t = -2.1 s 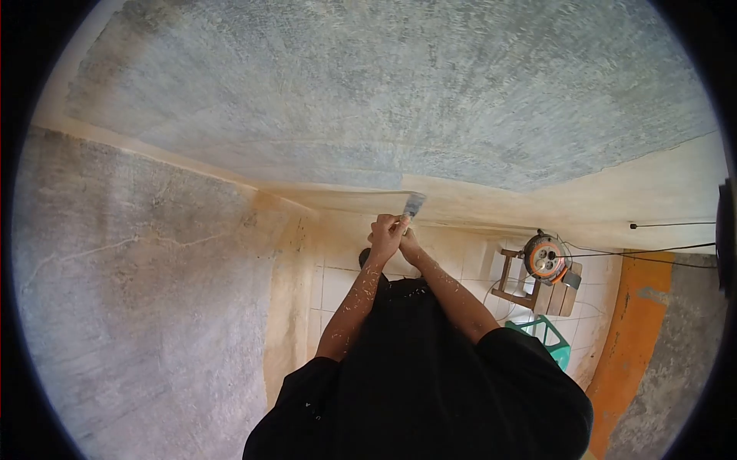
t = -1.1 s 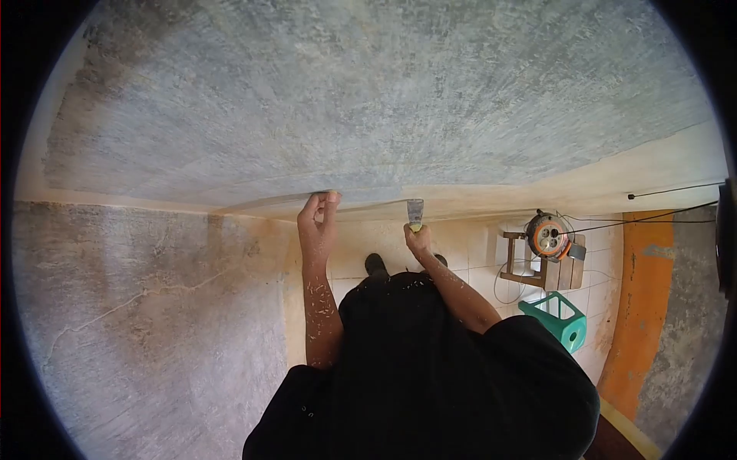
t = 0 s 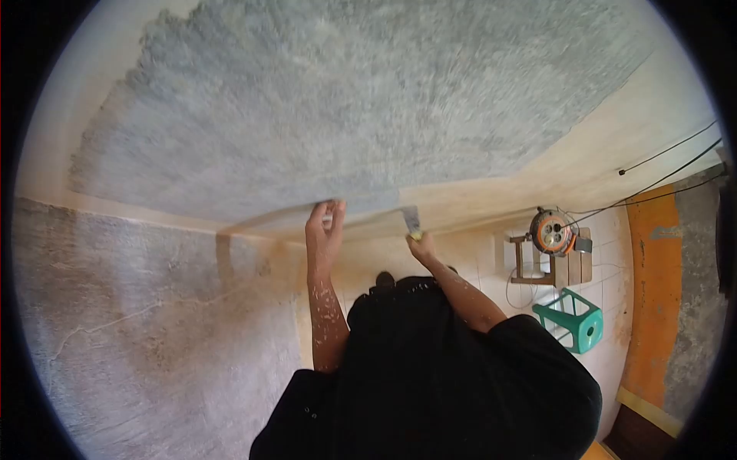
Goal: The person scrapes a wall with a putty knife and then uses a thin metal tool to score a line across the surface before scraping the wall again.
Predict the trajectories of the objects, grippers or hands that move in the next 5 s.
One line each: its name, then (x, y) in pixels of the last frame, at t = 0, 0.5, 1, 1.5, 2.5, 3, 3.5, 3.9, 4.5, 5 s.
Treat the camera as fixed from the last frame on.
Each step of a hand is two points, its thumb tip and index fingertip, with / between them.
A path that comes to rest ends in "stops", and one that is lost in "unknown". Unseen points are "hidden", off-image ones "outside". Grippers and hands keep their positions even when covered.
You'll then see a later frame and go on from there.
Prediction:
putty knife with yellow handle: (413, 224) (426, 222) (435, 222) (435, 214) (432, 219) (434, 220) (428, 216) (432, 221) (434, 220) (429, 216)
left hand: (342, 204)/(340, 207) (348, 203)/(345, 205) (356, 203)/(351, 202) (354, 197)/(349, 196) (355, 200)/(350, 201) (354, 199)/(349, 198) (354, 201)/(349, 200) (354, 201)/(349, 201) (355, 202)/(351, 199) (356, 207)/(351, 206)
right hand: (409, 229)/(414, 237) (419, 231)/(423, 240) (427, 230)/(429, 240) (428, 220)/(432, 229) stops

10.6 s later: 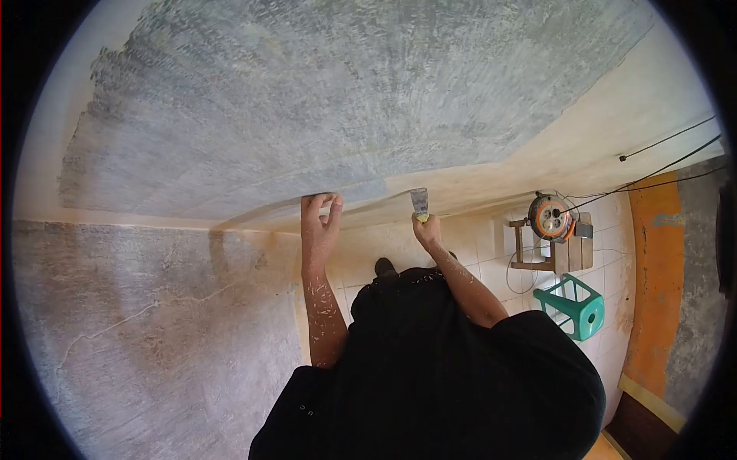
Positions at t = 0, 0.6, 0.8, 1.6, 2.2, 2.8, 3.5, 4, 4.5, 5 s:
putty knife with yellow handle: (420, 206) (424, 207) (424, 208) (422, 208) (416, 206) (420, 210) (419, 207) (413, 208) (415, 209) (401, 203)
left hand: (340, 199)/(336, 197) (322, 192)/(324, 193) (322, 192)/(325, 192) (319, 193)/(324, 195) (321, 192)/(324, 194) stops
right hand: (413, 214)/(417, 224) (418, 216)/(423, 225) (418, 215)/(423, 224) (418, 218)/(423, 225) (409, 215)/(414, 220) (413, 218)/(418, 226) (413, 215)/(417, 222) (408, 216)/(413, 223) (408, 212)/(413, 222) (392, 208)/(398, 217)

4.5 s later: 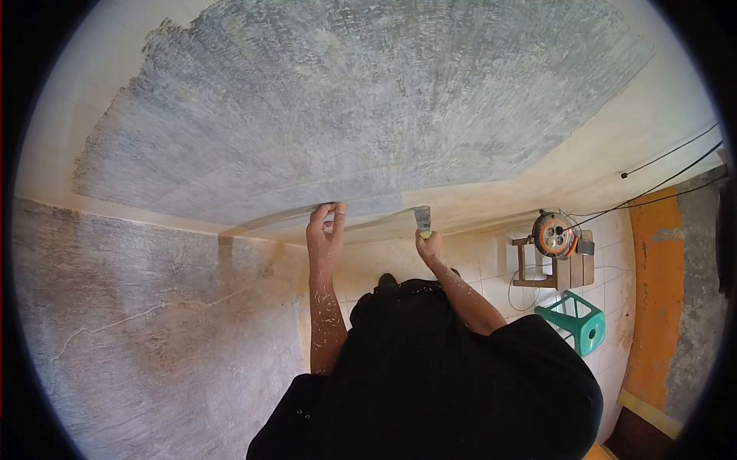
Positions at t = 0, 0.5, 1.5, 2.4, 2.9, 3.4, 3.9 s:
right hand: (417, 228)/(422, 237) (403, 223)/(408, 232) (405, 230)/(409, 242) stops

